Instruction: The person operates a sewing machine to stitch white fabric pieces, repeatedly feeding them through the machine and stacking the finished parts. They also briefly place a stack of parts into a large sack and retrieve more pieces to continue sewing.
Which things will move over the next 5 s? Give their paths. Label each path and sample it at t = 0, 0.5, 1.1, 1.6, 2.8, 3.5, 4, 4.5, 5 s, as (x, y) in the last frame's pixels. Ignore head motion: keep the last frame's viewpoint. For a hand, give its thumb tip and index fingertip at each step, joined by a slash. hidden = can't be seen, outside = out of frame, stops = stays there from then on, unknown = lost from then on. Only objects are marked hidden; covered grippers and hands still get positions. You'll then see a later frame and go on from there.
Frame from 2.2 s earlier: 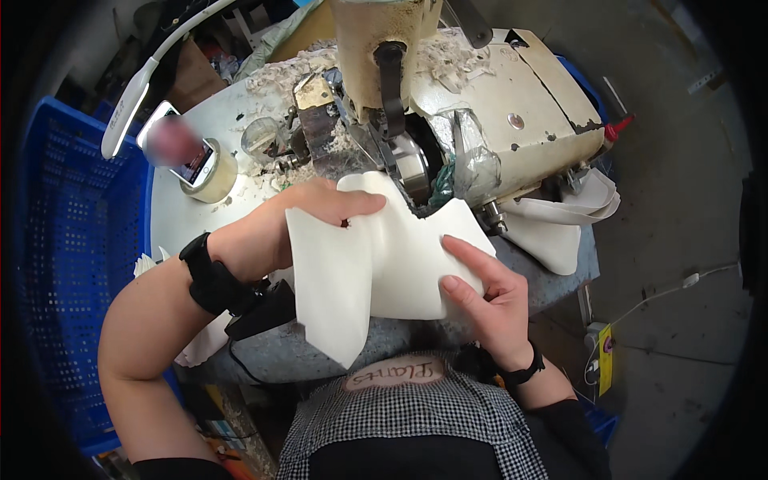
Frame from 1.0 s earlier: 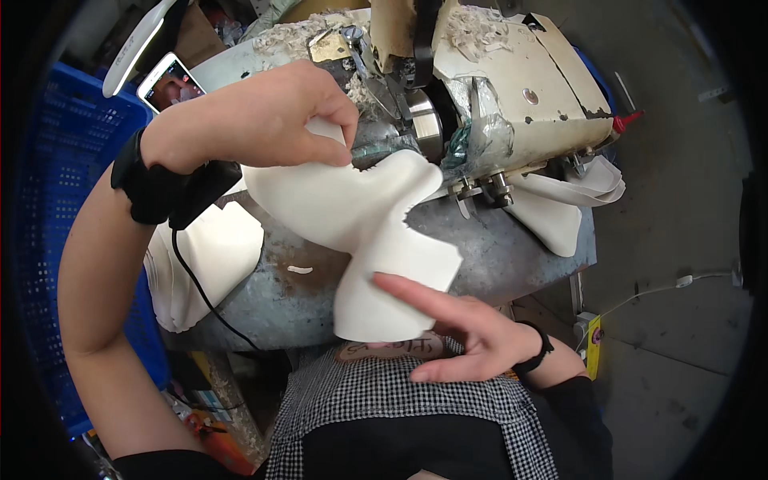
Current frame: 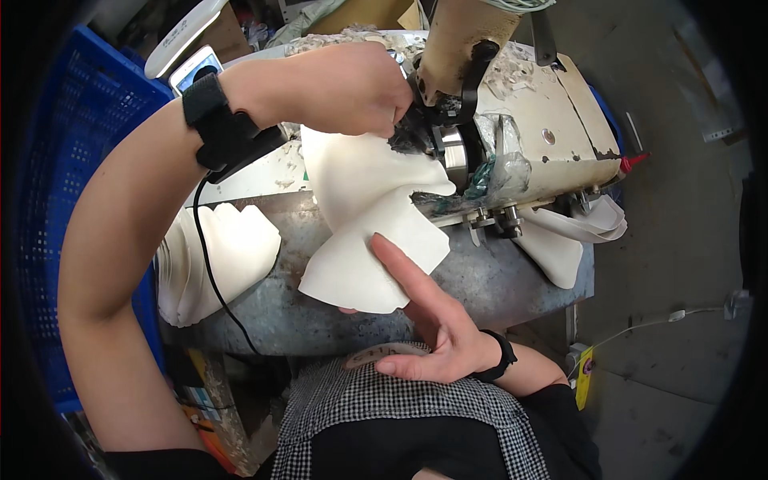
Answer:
white fabric piece: (370, 210) (396, 210) (451, 201) (494, 158) (480, 242) (601, 270) (620, 292) (568, 243) (572, 241)
left hand: (380, 126)/(373, 119) (402, 125)/(397, 119) (421, 139)/(414, 126) (414, 154)/(394, 162) (407, 154)/(384, 159) (562, 354)/(623, 323) (554, 339)/(613, 303) (192, 267)/(178, 235) (217, 282)/(209, 268)
right hand: (381, 370)/(376, 243) (414, 345)/(426, 221) (452, 260)/(477, 227) (535, 167)/(527, 149) (489, 292)/(519, 287) (599, 324)/(597, 284) (606, 323)/(616, 298) (575, 260)/(576, 254) (518, 307)/(528, 292)

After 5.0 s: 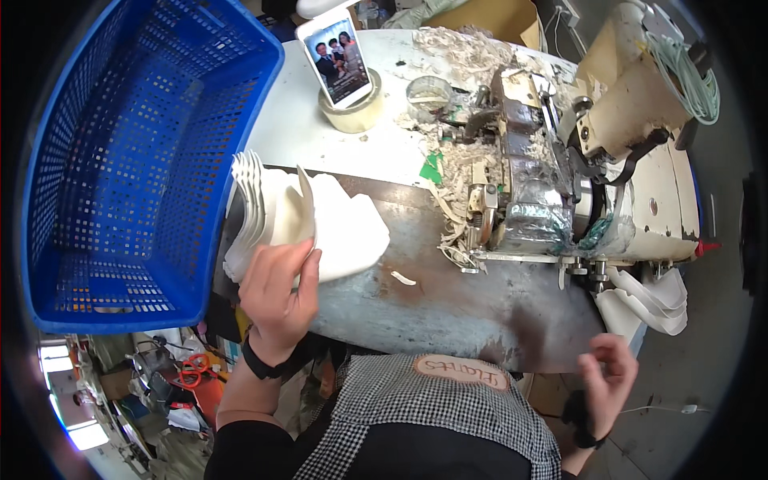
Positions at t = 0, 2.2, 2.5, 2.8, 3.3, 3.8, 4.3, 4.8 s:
white fabric piece: (336, 228) (573, 301) (492, 269) (479, 227) (492, 202) (545, 234) (555, 245) (594, 244)
left hand: (309, 257)/(307, 242) (573, 276)/(567, 250) (524, 237)/(533, 207) (512, 190)/(507, 172) (536, 169)/(527, 153) (552, 183)/(539, 171) (542, 187)/(518, 175) (551, 195)/(527, 192)
right hand: (580, 359)/(593, 348) (632, 287)/(637, 281) (539, 338)/(552, 288) (493, 347)/(521, 253) (510, 309)/(536, 231) (567, 285)/(573, 260) (616, 262)/(609, 239) (653, 220)/(647, 201)

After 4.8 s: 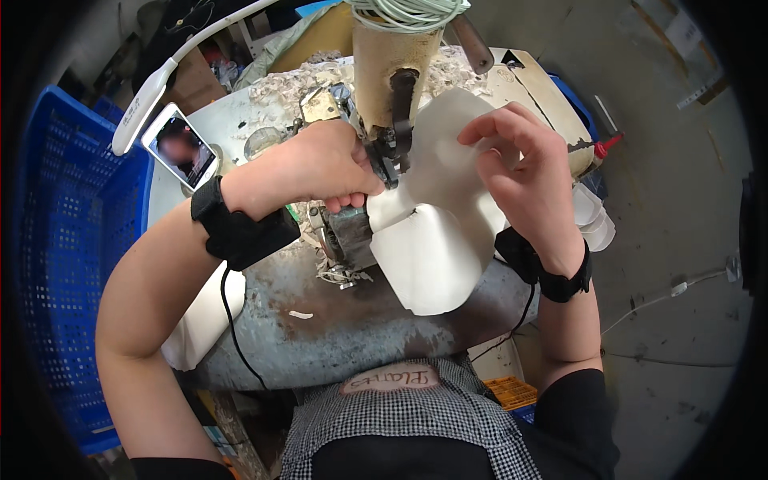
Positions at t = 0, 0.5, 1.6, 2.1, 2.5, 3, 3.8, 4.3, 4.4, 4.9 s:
white fabric piece: (442, 210) (464, 261) (384, 274) (410, 260) (426, 256) (357, 258) (400, 235) (438, 191) (451, 182) (462, 291)
left hand: (375, 188)/(354, 196) (433, 229)/(447, 241) (371, 239)/(355, 257) (396, 234)/(377, 246) (375, 240)/(366, 220) (328, 186)/(321, 172) (374, 180)/(364, 169) (374, 185)/(360, 199) (368, 194)/(354, 206) (360, 239)/(345, 251)
right hand: (494, 155)/(474, 141) (567, 265)/(564, 254) (437, 319)/(438, 280) (459, 297)/(461, 264) (472, 320)/(467, 294) (358, 397)/(357, 288) (391, 355)/(488, 244) (485, 197)/(478, 173) (506, 179)/(498, 162) (490, 360)/(508, 341)

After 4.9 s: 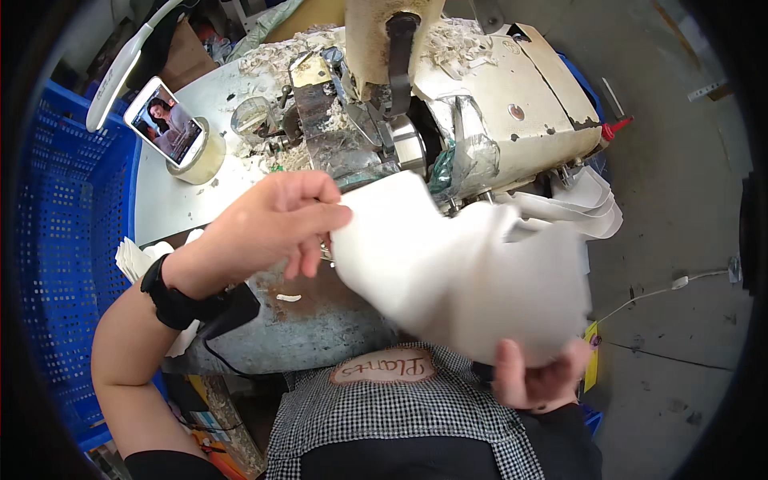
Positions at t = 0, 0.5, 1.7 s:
white fabric piece: (462, 270) (421, 251) (621, 240)
left hand: (350, 212)/(334, 225) (322, 182)/(311, 191) (134, 290)/(120, 266)
right hand: (491, 345)/(511, 325) (454, 314)/(488, 286) (611, 268)/(607, 254)

